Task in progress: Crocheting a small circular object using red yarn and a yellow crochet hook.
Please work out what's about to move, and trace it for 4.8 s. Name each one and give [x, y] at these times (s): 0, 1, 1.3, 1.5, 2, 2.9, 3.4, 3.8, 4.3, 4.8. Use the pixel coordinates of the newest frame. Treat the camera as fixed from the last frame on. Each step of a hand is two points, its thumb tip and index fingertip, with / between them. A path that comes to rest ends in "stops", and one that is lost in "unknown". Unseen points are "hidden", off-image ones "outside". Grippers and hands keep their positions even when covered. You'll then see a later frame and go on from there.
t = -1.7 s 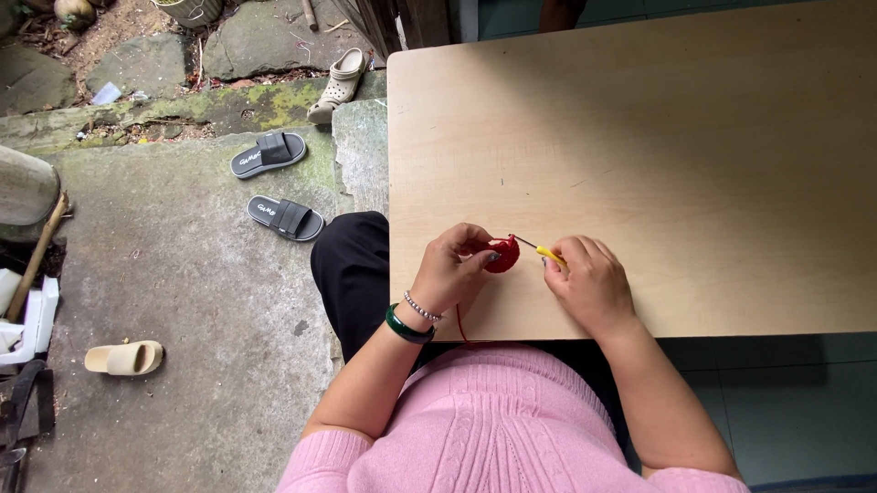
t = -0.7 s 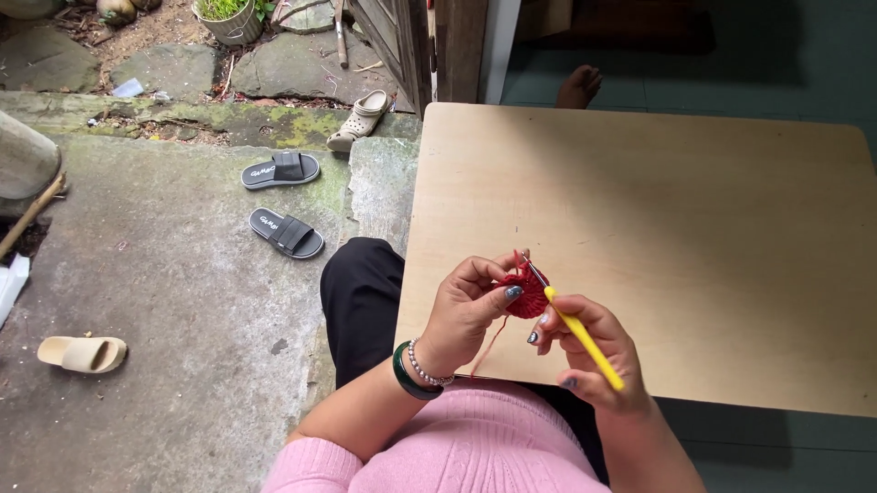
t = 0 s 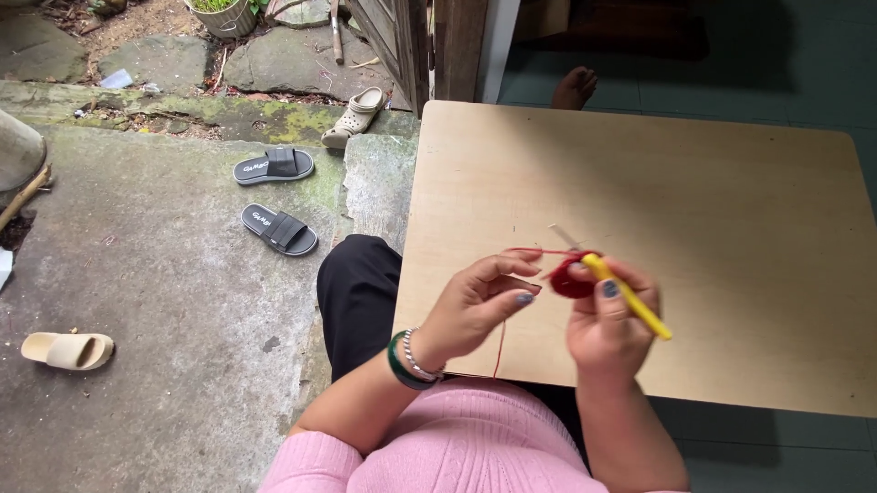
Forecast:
red crocheted circle with trailing yarn: [573, 275] [530, 268] [559, 250] [594, 252] [563, 271] [545, 293] [542, 304] stops
yellow crochet hook: [611, 282] [553, 252] [587, 238] [628, 245] [592, 256] [588, 293] [600, 303] [603, 314] [608, 324] [598, 343]
left hand: [501, 287]/[524, 275] [445, 288]/[513, 341] [455, 280]/[565, 261] [437, 264]/[511, 212] [522, 375]/[564, 337] [549, 297]/[545, 244] [539, 307]/[547, 261] [528, 304]/[541, 271] stops
right hand: [606, 287]/[611, 268] [540, 252]/[530, 232] [589, 242]/[579, 216] [634, 256]/[624, 225] [598, 261]/[587, 237] [590, 294]/[584, 278] [592, 300]/[589, 288] [590, 315]/[587, 305] [590, 321]/[589, 313] [581, 329]/[579, 323]

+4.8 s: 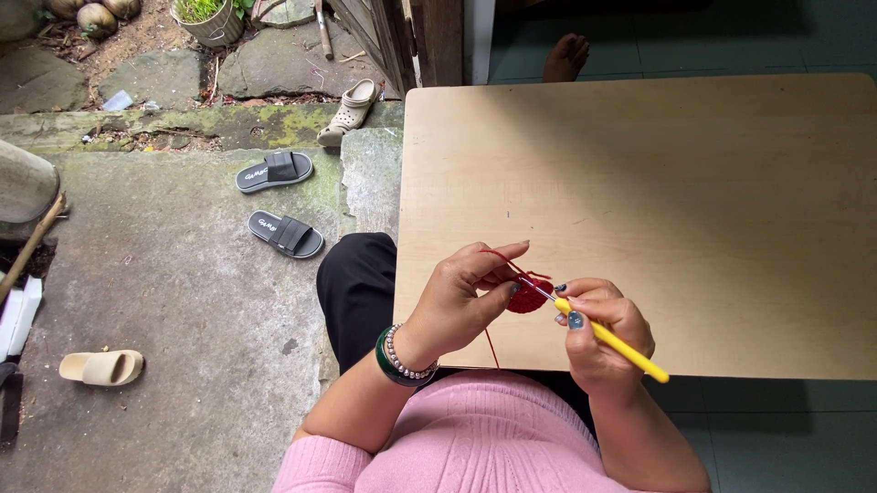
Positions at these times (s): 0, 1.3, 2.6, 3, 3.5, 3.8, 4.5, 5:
red crocheted circle with trailing yarn: [529, 294] [530, 296] [508, 310] [507, 305] [506, 312] [511, 317] [513, 323] [506, 340]
yellow crochet hook: [593, 327] [598, 330] [560, 345] [566, 345] [584, 350] [598, 332] [596, 310] [600, 329]
left hand: [515, 287]/[523, 258] [514, 288]/[527, 250] [509, 305]/[530, 272] [500, 301]/[522, 265] [485, 310]/[519, 290] [500, 308]/[526, 283] [535, 328]/[526, 320] [531, 345]/[520, 336]
right hand: [575, 315]/[573, 308] [579, 312]/[577, 310] [547, 347]/[538, 329] [557, 350]/[544, 332] [570, 351]/[556, 337] [590, 329]/[570, 324] [590, 305]/[573, 298] [590, 333]/[571, 326]

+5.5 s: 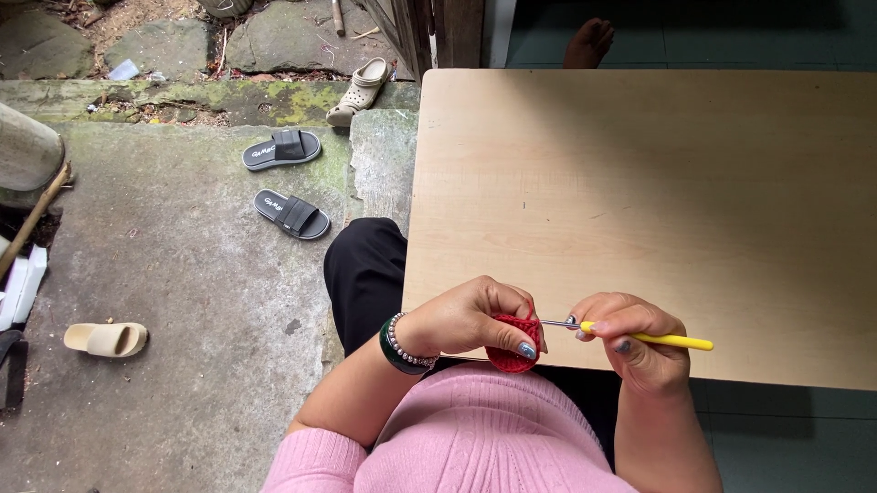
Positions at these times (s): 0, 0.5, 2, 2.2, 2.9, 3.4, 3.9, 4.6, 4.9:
red crocheted circle with trailing yarn: [513, 344] [512, 348] [527, 298] [517, 292] [516, 300] [517, 299] [524, 293] stops
yellow crochet hook: [623, 333] [629, 336] [585, 302] [585, 298] [575, 303] [579, 296] [583, 287] [577, 285] [588, 280]
left hand: [540, 362]/[531, 352] [540, 338]/[538, 355] [551, 310]/[547, 292] [534, 301]/[537, 273] [506, 258]/[519, 241] [506, 258]/[513, 233] [512, 275]/[515, 232] [531, 293]/[525, 223] [526, 297]/[519, 225]
right hand: [618, 341]/[598, 335] [622, 344]/[601, 337] [586, 297]/[568, 285] [587, 292]/[567, 279] [572, 297]/[554, 285] [575, 290]/[554, 279] [582, 279]/[560, 269] [569, 281]/[551, 269] [582, 276]/[561, 263]

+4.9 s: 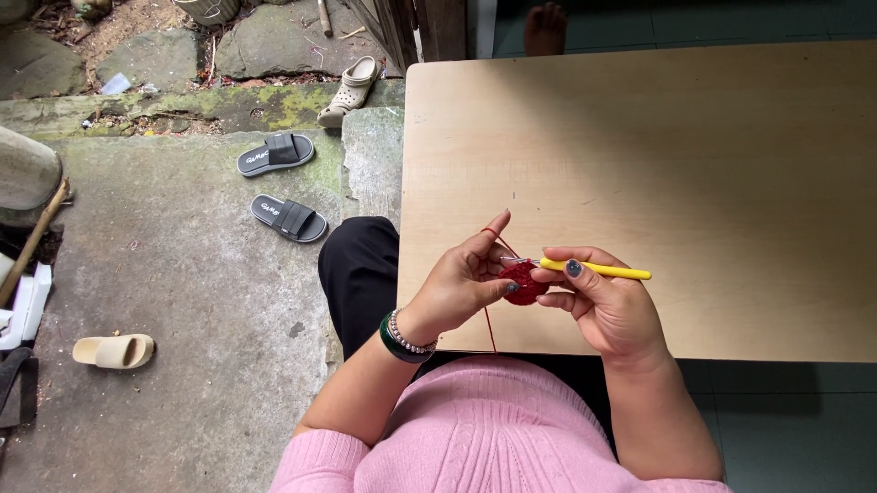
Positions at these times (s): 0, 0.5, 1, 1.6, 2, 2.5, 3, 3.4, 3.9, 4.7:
red crocheted circle with trailing yarn: [522, 283] [520, 283] [515, 285] [519, 281] [518, 279] [528, 266] [532, 283] [530, 300] [523, 319] [516, 316]
yellow crochet hook: [578, 267] [582, 262] [573, 272] [572, 270] [569, 270] [559, 278] [583, 289] [613, 309] [613, 338] [609, 350]
left hand: [517, 287]/[507, 215] [516, 287]/[501, 213] [518, 283]/[511, 217] [522, 286]/[514, 218] [527, 281]/[518, 219] [521, 263]/[499, 207] [531, 284]/[512, 211] [530, 303]/[524, 227] [520, 319]/[543, 255] [511, 317]/[542, 268]
right hand: [572, 264]/[551, 252] [581, 258]/[556, 250] [573, 268]/[548, 256] [571, 265]/[547, 253] [571, 266]/[545, 252] [566, 274]/[546, 250] [592, 293]/[572, 275] [605, 319]/[586, 300] [604, 344]/[583, 332] [596, 354]/[580, 340]

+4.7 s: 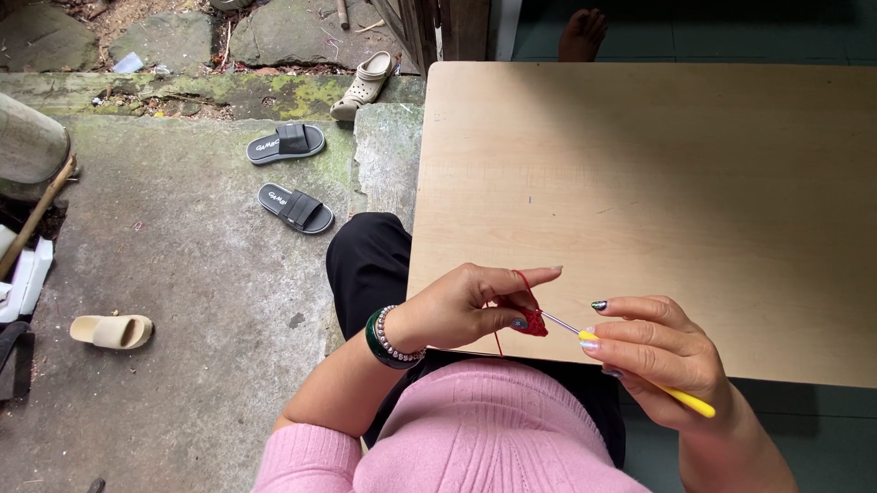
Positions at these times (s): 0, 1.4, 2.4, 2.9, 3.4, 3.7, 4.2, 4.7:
red crocheted circle with trailing yarn: [530, 320] [545, 293] [530, 318] [530, 319] [522, 326] [542, 299] [538, 292] [537, 286]
yellow crochet hook: [623, 360] [594, 300] [624, 349] [618, 348] [627, 346] [605, 311] [587, 297] [589, 299]
left hand: [524, 321]/[559, 274] [551, 297]/[552, 241] [529, 317]/[556, 276] [527, 321]/[555, 273] [518, 324]/[526, 332] [552, 307]/[558, 289] [553, 296]/[557, 263] [551, 294]/[560, 262]
right hand: [610, 364]/[594, 348] [606, 303]/[588, 285] [611, 352]/[597, 338] [607, 353]/[592, 338] [621, 355]/[598, 342] [610, 312]/[589, 297] [596, 295]/[578, 277] [595, 301]/[581, 276]

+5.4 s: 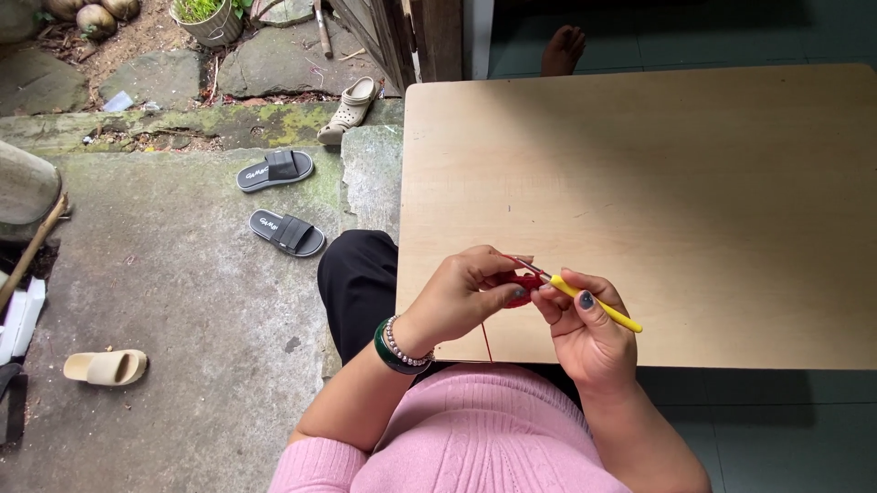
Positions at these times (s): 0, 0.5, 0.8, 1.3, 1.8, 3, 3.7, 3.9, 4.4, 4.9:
yellow crochet hook: [580, 294] [571, 277] [563, 267] [551, 252] stops
left hand: [521, 294]/[529, 268] [513, 275]/[521, 263] [508, 279]/[513, 261] [501, 295]/[512, 273] [505, 297]/[507, 277] [517, 314]/[523, 285] [511, 296]/[514, 257] [511, 294]/[522, 266] [495, 282]/[509, 259] [496, 293]/[501, 289]
right hand: [583, 297]/[569, 275] [570, 275]/[559, 259] [570, 273]/[564, 258] [573, 302]/[556, 279] [525, 304]/[521, 282] [551, 304]/[543, 274] [552, 310]/[553, 281] [526, 303]/[528, 273] [538, 305]/[545, 275] [532, 311]/[529, 294]

